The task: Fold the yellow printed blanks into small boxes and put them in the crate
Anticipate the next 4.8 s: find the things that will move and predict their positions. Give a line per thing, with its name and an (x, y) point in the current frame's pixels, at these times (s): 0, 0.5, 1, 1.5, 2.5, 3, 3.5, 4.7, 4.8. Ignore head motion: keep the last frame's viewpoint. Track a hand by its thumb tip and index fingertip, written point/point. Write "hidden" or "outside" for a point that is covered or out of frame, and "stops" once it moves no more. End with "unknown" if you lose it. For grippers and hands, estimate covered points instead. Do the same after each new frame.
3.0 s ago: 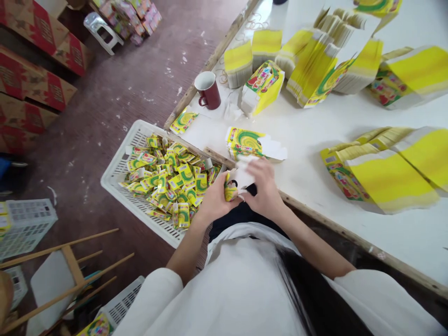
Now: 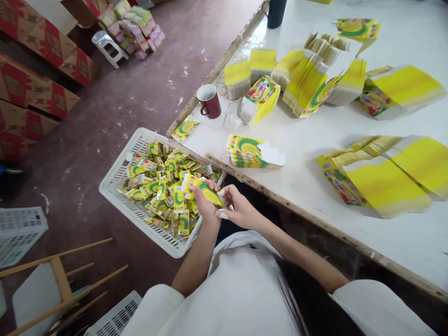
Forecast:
yellow printed box blank: (202, 190) (219, 178) (237, 191) (232, 190) (181, 177) hidden hidden hidden hidden
yellow printed box blank: hidden hidden hidden (252, 147) (247, 148) (234, 158) (216, 186) (235, 194) (236, 193)
left hand: (190, 183)/(210, 187) (205, 184)/(195, 172) (239, 197)/(233, 175) (238, 198)/(234, 177) (208, 188)/(175, 178) (236, 196)/(217, 170) (211, 188)/(222, 181) (243, 202)/(233, 180) (240, 200)/(229, 179)
right hand: (214, 213)/(224, 198) (245, 180)/(241, 181) (239, 179)/(241, 162) (235, 193)/(226, 174) (250, 164)/(255, 152) (249, 172)/(252, 167) (228, 199)/(232, 191) (237, 196)/(225, 181) (241, 193)/(227, 180)

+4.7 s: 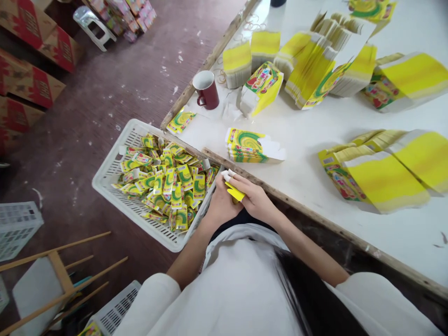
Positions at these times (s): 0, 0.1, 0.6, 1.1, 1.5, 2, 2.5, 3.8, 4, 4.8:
yellow printed box blank: (234, 191) (235, 190) (235, 187) (183, 170) (183, 170) (183, 170) (183, 170) (183, 170) hidden hidden
yellow printed box blank: hidden hidden (249, 143) (248, 140) (213, 180) (224, 184) (230, 187) (230, 184) (187, 177) hidden
yellow printed box blank: hidden hidden hidden hidden hidden hidden hidden (251, 142) (247, 141) (217, 183)
left hand: (242, 198)/(231, 176) (239, 196)/(227, 175) (237, 196)/(232, 176) (195, 181)/(210, 178) (211, 177)/(217, 174) (219, 182)/(215, 176) (240, 199)/(229, 176) (234, 193)/(214, 168) (185, 177)/(194, 176) (215, 179)/(217, 178)
right hand: (236, 193)/(224, 177) (240, 189)/(225, 176) (234, 198)/(233, 183) (255, 150)/(261, 146) (230, 192)/(236, 184) (242, 184)/(238, 184) (236, 182)/(243, 160) (232, 195)/(234, 173) (252, 156)/(257, 146) (223, 201)/(229, 185)

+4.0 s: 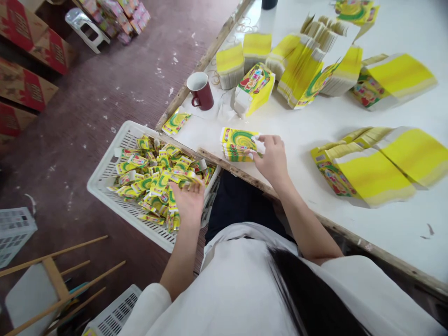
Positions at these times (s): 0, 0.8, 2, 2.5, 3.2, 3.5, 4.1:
yellow printed box blank: (242, 140) (212, 182) (235, 186) (228, 183) (176, 178) hidden hidden
yellow printed box blank: hidden hidden hidden hidden (243, 139) (242, 137) (217, 180)
left hand: (181, 177)/(191, 176) (211, 178)/(213, 177) (239, 197)/(231, 177) (230, 193)/(222, 175) (182, 183)/(193, 175) (223, 180)/(222, 176) (216, 180)/(219, 172)
right hand: (247, 155)/(252, 145) (219, 200)/(225, 184) (233, 176)/(221, 170) (237, 185)/(225, 172) (243, 158)/(248, 148) (250, 148)/(252, 145) (226, 190)/(229, 183)

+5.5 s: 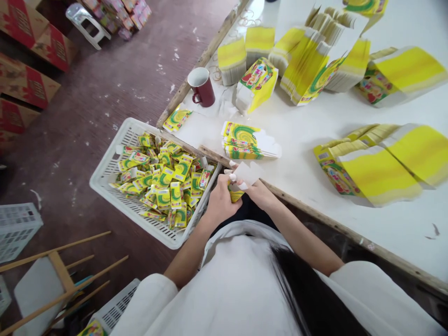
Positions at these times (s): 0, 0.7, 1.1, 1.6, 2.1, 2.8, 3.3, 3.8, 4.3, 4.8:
yellow printed box blank: (237, 187) (234, 185) (186, 179) hidden hidden hidden hidden hidden hidden hidden
yellow printed box blank: hidden hidden (247, 135) (239, 139) (216, 179) (231, 180) (234, 185) (237, 188) (231, 183) (183, 179)
left hand: (237, 196)/(234, 177) (236, 195)/(229, 177) (191, 181)/(196, 177) (221, 178)/(222, 174) (215, 178)/(219, 176) (247, 194)/(229, 170) (245, 193)/(227, 171) (243, 198)/(236, 175) (239, 194)/(222, 164) (174, 181)/(192, 174)
right hand: (235, 180)/(225, 168) (241, 193)/(233, 188) (238, 169)/(242, 152) (249, 152)/(251, 145) (223, 194)/(229, 182) (242, 179)/(250, 148) (235, 178)/(225, 169) (235, 192)/(223, 173) (241, 187)/(229, 187) (247, 156)/(248, 146)

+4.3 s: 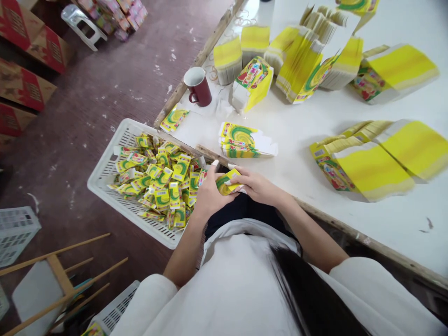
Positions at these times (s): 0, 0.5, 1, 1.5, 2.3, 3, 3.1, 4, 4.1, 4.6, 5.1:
yellow printed box blank: (228, 182) (180, 179) hidden hidden hidden hidden hidden hidden hidden hidden hidden
yellow printed box blank: hidden (241, 135) (235, 141) (213, 176) (237, 187) (235, 183) (234, 183) (235, 178) (233, 178) (147, 180) hidden
yellow printed box blank: hidden hidden hidden (244, 141) (244, 141) (244, 141) (244, 141) (244, 141) (244, 141) (240, 141) (205, 179)
left hand: (237, 193)/(219, 163) (172, 181)/(190, 173) (215, 174)/(220, 168) (205, 175)/(216, 170) (244, 194)/(232, 170) (241, 189)/(230, 172) (239, 188)/(230, 173) (235, 190)/(230, 165) (237, 191)/(227, 166) (198, 173)/(208, 169) (191, 174)/(211, 171)
right hand: (238, 186)/(226, 185) (243, 155)/(244, 145) (248, 154)/(248, 146) (224, 187)/(227, 179) (235, 175)/(231, 161) (239, 179)/(229, 162) (236, 183)/(225, 167) (234, 190)/(230, 168) (230, 193)/(231, 163) (247, 147)/(252, 144) (217, 202)/(225, 184)

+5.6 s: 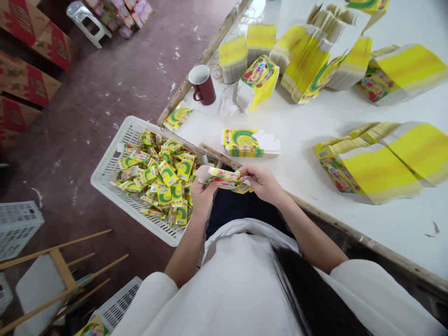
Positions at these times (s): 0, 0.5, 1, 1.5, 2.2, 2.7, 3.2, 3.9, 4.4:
yellow printed box blank: (224, 179) (233, 181) (237, 188) (235, 181) (172, 177) hidden hidden hidden hidden
yellow printed box blank: hidden hidden hidden (246, 140) (240, 139) (230, 150) (219, 178) (233, 183) (239, 190)
left hand: (216, 180)/(210, 170) (241, 192)/(231, 170) (240, 192)/(227, 169) (236, 193)/(227, 164) (179, 175)/(194, 172) (220, 174)/(223, 169) (217, 179)/(221, 177) (242, 201)/(233, 176) (244, 194)/(235, 176)
right hand: (243, 178)/(237, 177) (239, 175)/(250, 148) (234, 186)/(223, 172) (241, 192)/(235, 187) (252, 145)/(255, 138) (245, 162)/(247, 155) (227, 191)/(233, 182) (241, 186)/(231, 194) (239, 180)/(226, 167)

